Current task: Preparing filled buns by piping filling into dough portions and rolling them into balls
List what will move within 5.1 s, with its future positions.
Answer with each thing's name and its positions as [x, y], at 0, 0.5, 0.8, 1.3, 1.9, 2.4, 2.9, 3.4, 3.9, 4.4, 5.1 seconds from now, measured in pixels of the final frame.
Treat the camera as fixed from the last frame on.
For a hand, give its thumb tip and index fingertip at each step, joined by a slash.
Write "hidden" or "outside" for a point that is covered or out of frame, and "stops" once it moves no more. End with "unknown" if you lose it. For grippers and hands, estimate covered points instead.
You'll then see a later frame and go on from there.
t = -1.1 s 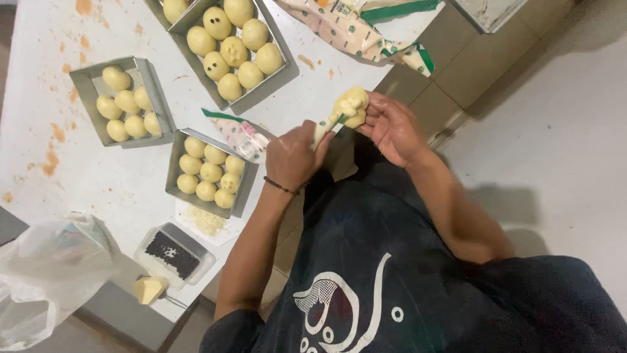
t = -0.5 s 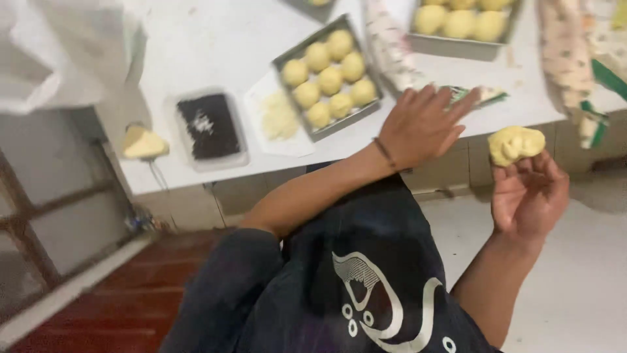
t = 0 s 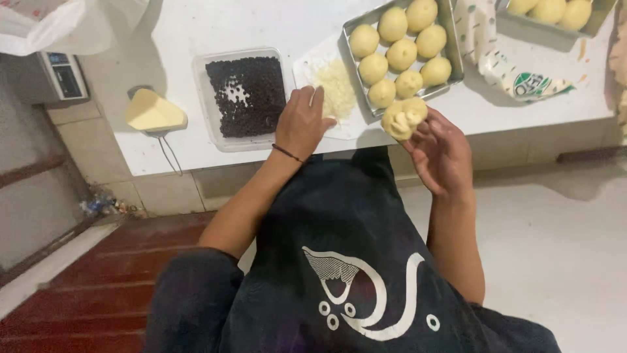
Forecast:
yellow dough portion with filling: [405, 118] [381, 116] [382, 113] [359, 114] [369, 105] [370, 107] [357, 104] [348, 100] [363, 81] [353, 83] [336, 89]
left hand: [334, 122]/[324, 89] [327, 111]/[328, 98] [329, 108]/[329, 108] [348, 120]/[350, 113] [318, 103]/[322, 67] [322, 101]/[319, 102] [349, 112]/[349, 111] [326, 91]/[331, 77] [350, 75]/[351, 70] [332, 89]/[341, 73] [318, 95]/[323, 98]
right hand: [436, 125]/[416, 104] [408, 122]/[393, 105] [406, 121]/[391, 104] [367, 118]/[359, 101] [373, 111]/[375, 93] [373, 113]/[376, 94] [352, 115]/[355, 92] [351, 104]/[354, 86] [369, 85]/[369, 75] [353, 85]/[349, 68] [342, 93]/[347, 73]

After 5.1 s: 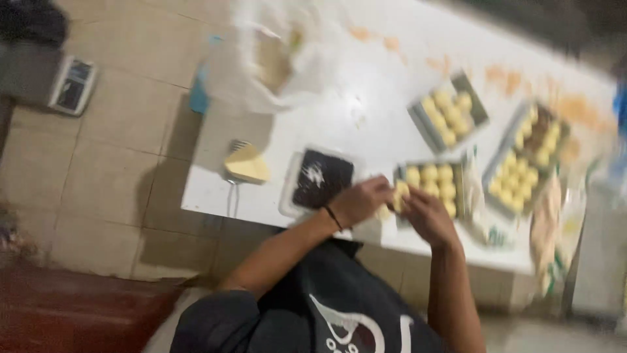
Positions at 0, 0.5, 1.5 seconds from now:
yellow dough portion with filling: [399, 196] [410, 210] [435, 215]
left hand: [391, 195]/[391, 198] [405, 213]/[404, 211] [435, 215]/[436, 214]
right hand: [400, 200]/[401, 188] [417, 216]/[405, 199] [429, 218]/[434, 214]

